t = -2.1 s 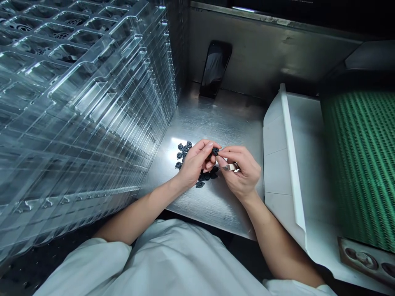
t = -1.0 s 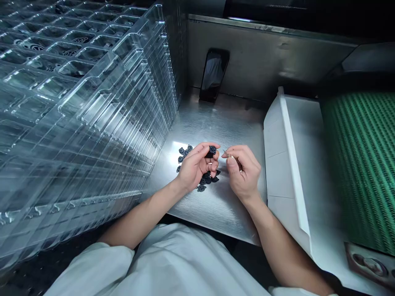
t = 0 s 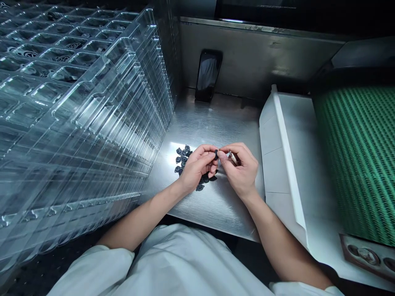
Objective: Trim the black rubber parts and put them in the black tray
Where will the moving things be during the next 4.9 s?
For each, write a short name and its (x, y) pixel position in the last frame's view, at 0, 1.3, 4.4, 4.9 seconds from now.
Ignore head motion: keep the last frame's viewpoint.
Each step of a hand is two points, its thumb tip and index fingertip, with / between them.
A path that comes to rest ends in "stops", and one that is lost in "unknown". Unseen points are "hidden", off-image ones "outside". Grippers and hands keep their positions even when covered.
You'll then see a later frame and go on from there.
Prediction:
small metal trimming knife: (233, 158) (223, 161) hidden hidden
black rubber part: (216, 154) (210, 148) outside hidden
left hand: (218, 153)/(216, 151) (211, 149)/(211, 144) outside outside
right hand: (221, 152)/(221, 153) (217, 156)/(215, 160) unknown

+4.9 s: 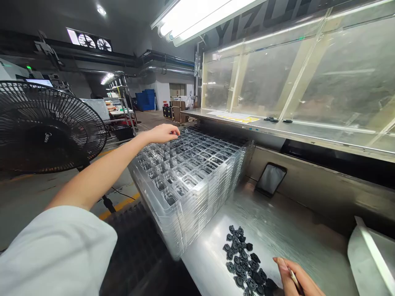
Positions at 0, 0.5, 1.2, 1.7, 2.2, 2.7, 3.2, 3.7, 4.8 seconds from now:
small metal trimming knife: hidden (308, 287) (311, 286) (309, 286) (311, 286) (316, 291) (318, 292) (316, 292) outside

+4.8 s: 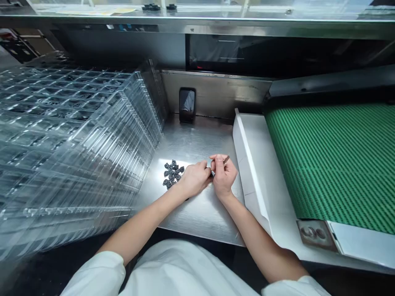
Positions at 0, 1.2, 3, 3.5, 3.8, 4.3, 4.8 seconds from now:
small metal trimming knife: (223, 162) (225, 160) hidden (213, 163) (213, 165) (208, 163) (207, 165)
left hand: (211, 177)/(207, 174) (181, 150)/(190, 149) (204, 156)/(207, 159) (203, 161)/(207, 154) (201, 161)/(206, 158) (195, 155)/(201, 151) (195, 156)/(200, 152)

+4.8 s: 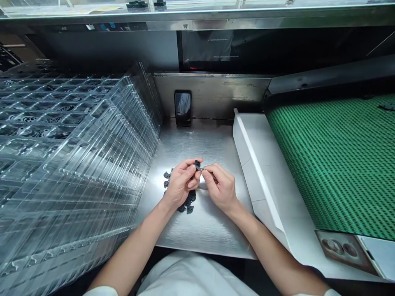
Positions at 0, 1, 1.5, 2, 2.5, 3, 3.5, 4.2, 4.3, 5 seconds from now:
small metal trimming knife: (210, 174) (213, 171) (214, 174) (198, 181) (217, 174) (216, 169) (214, 171) (217, 174) stops
black rubber part: (197, 165) (198, 166) (199, 168) (190, 164) (191, 170) hidden hidden hidden hidden hidden
black rubber part: hidden hidden hidden (189, 176) (204, 169) (203, 171) (199, 208) (208, 204) (209, 203) (203, 172)
left hand: (196, 166)/(201, 161) (197, 166)/(203, 161) (200, 167)/(202, 166) (191, 162)/(191, 162) (192, 163)/(194, 164) (202, 169)/(208, 163) (194, 165)/(197, 163) (209, 208)/(203, 204) (209, 205)/(203, 204) (203, 175)/(204, 171)
right hand: (204, 171)/(202, 176) (208, 169)/(205, 174) (205, 169)/(206, 175) (190, 180)/(187, 174) (207, 168)/(205, 175) (207, 167)/(206, 177) (207, 166)/(203, 169) (209, 167)/(204, 169) (209, 167)/(205, 169) (204, 169)/(204, 173)

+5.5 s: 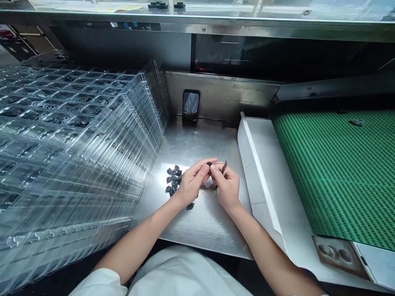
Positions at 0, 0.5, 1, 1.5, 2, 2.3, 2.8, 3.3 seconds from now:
small metal trimming knife: (222, 173) (219, 172) (217, 171) (216, 172) (211, 173) (211, 172) (209, 169) (208, 169)
black rubber part: (209, 165) (205, 167) (203, 168) (201, 164) stops
left hand: (209, 166)/(217, 161) (204, 166)/(213, 165) (203, 166)/(209, 164) (202, 165)/(207, 161) (200, 165)/(203, 159) stops
right hand: (212, 166)/(209, 176) (208, 168)/(207, 173) stops

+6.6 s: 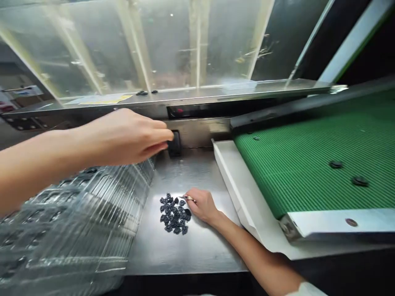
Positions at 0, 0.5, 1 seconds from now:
left hand: (182, 149)/(175, 145) (268, 132)/(255, 129) (254, 127)/(250, 126)

